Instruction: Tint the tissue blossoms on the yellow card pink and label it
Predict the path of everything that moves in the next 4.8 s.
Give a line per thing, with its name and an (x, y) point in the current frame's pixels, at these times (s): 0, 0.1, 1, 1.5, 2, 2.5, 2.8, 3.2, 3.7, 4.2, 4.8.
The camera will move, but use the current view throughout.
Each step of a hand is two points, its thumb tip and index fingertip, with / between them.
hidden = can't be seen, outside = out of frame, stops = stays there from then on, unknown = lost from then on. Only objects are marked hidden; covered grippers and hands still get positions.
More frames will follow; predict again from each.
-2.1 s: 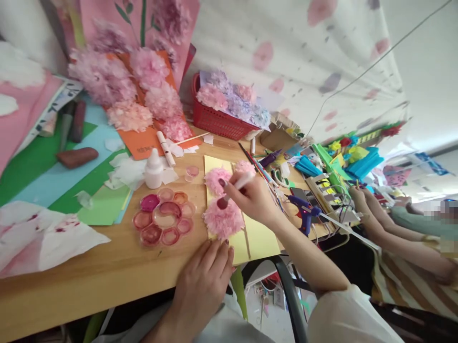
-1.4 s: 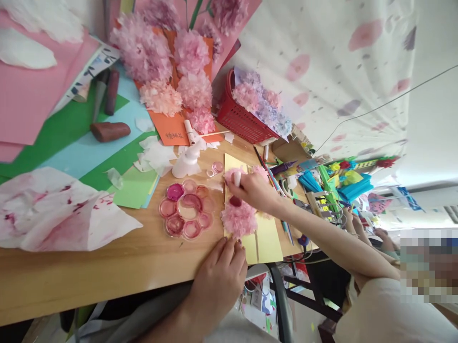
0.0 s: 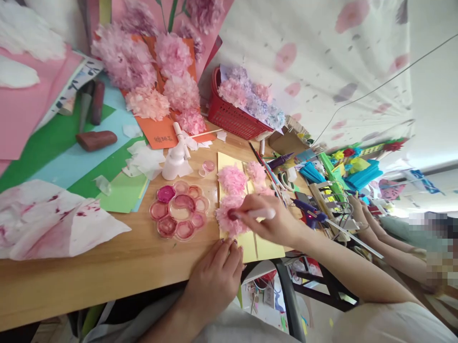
white-handled makeup brush: (251, 213) (241, 214) (236, 241) (281, 215) (261, 196) (248, 183) (244, 184) (256, 192) (244, 186) (243, 192) (234, 194)
left hand: (243, 260)/(242, 249) (243, 260)/(243, 248) (244, 261)/(241, 249) (244, 262)/(243, 250) (246, 261)/(245, 246) (248, 259)/(245, 245) (252, 258)/(245, 244) (248, 259)/(245, 245) (246, 259)/(245, 245) stops
right hand: (239, 205)/(240, 210) (232, 215)/(237, 219) (234, 222)/(237, 227) (259, 219)/(259, 223) unknown

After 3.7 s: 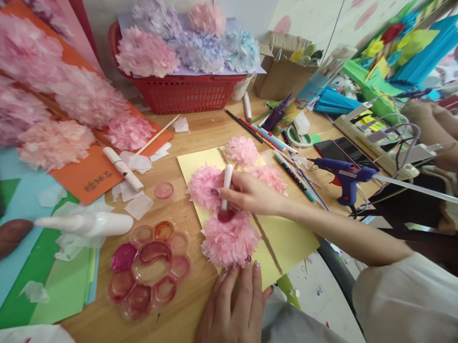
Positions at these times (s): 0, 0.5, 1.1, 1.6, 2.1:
white-handled makeup brush: (226, 192) (226, 204) (209, 221) (251, 202) (243, 208)
left hand: (264, 284)/(257, 266) (261, 282)/(257, 268) (259, 291)/(256, 274) (261, 298)/(260, 281) (259, 304)/(265, 292)
right hand: (220, 196)/(233, 200) (212, 202)/(224, 207) (194, 219)/(212, 221) (234, 198)/(241, 207) (229, 206)/(232, 210)

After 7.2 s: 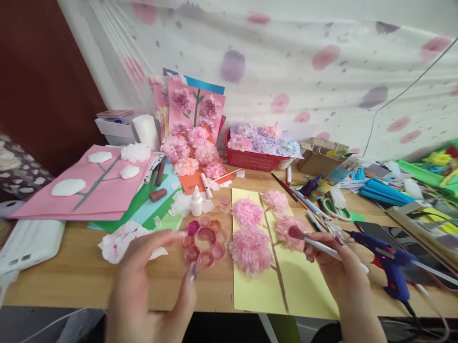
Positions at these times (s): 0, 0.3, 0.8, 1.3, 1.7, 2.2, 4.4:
white-handled makeup brush: (326, 250) (332, 252) (330, 259) (321, 264) (323, 266) (325, 266) (284, 195)
clear flower-shaped blush palette: (205, 241) (204, 242) (203, 246) (203, 244) (205, 242) (203, 246) (202, 256)
left hand: (192, 260)/(170, 223) (210, 255)/(183, 218) (209, 261)/(191, 222) (209, 262)/(187, 219) (215, 267)/(186, 221) (220, 281)/(180, 227) (211, 290)/(186, 228)
right hand: (332, 238)/(307, 238) (341, 243)/(316, 241) (330, 248)/(313, 251) (313, 251)/(303, 252) (312, 252)/(305, 254) (316, 253)/(309, 253) (273, 183)/(276, 190)

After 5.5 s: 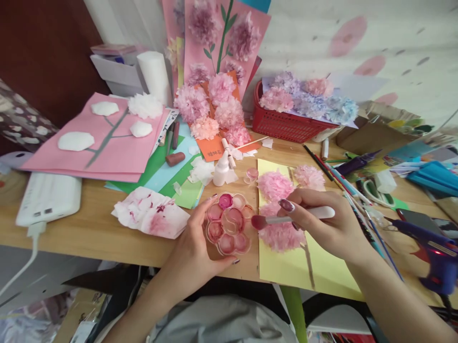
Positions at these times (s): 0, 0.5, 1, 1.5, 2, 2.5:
white-handled makeup brush: (293, 217) (273, 233) (251, 231) (243, 206) (244, 214) (233, 217)
clear flower-shaped blush palette: (229, 225) (229, 227) (228, 230) (229, 233) (232, 238) (234, 241)
right hand: (280, 202)/(295, 227) (265, 231)/(262, 232) (238, 230)/(239, 237) (235, 189)/(247, 203) (242, 219)/(244, 216) (244, 213)/(236, 224)

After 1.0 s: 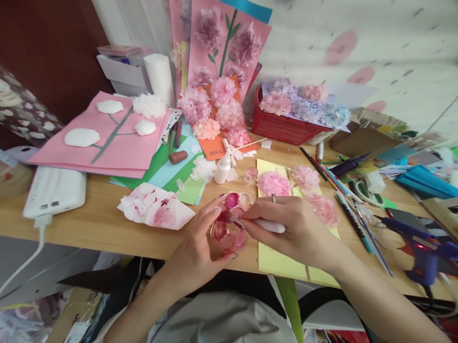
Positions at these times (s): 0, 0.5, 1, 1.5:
white-handled makeup brush: (254, 222) (246, 200) (247, 207) (236, 211)
clear flower-shaped blush palette: (230, 224) (232, 225) (235, 230) (237, 233)
left hand: (233, 245)/(227, 203) (233, 252)/(220, 206) stops
right hand: (242, 221)/(242, 227) (238, 184)/(249, 198) (245, 212)/(246, 210) (246, 207)/(238, 217)

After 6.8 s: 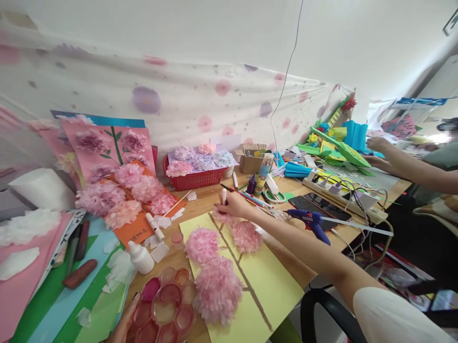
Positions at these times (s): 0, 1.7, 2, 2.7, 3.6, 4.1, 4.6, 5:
white-handled makeup brush: (224, 198) (253, 187) (272, 237) (264, 256) (253, 266) (246, 278) (282, 248) (287, 219)
clear flower-shaped blush palette: hidden hidden hidden (165, 316) (170, 261) (205, 212) (217, 195) (225, 201)
right hand: (218, 202)/(228, 205) (249, 189)/(250, 196) (263, 233)/(267, 232) (255, 251)/(263, 238) (242, 284)/(246, 246) (237, 302)/(238, 256) (281, 251)/(266, 238) (262, 212)/(261, 208)

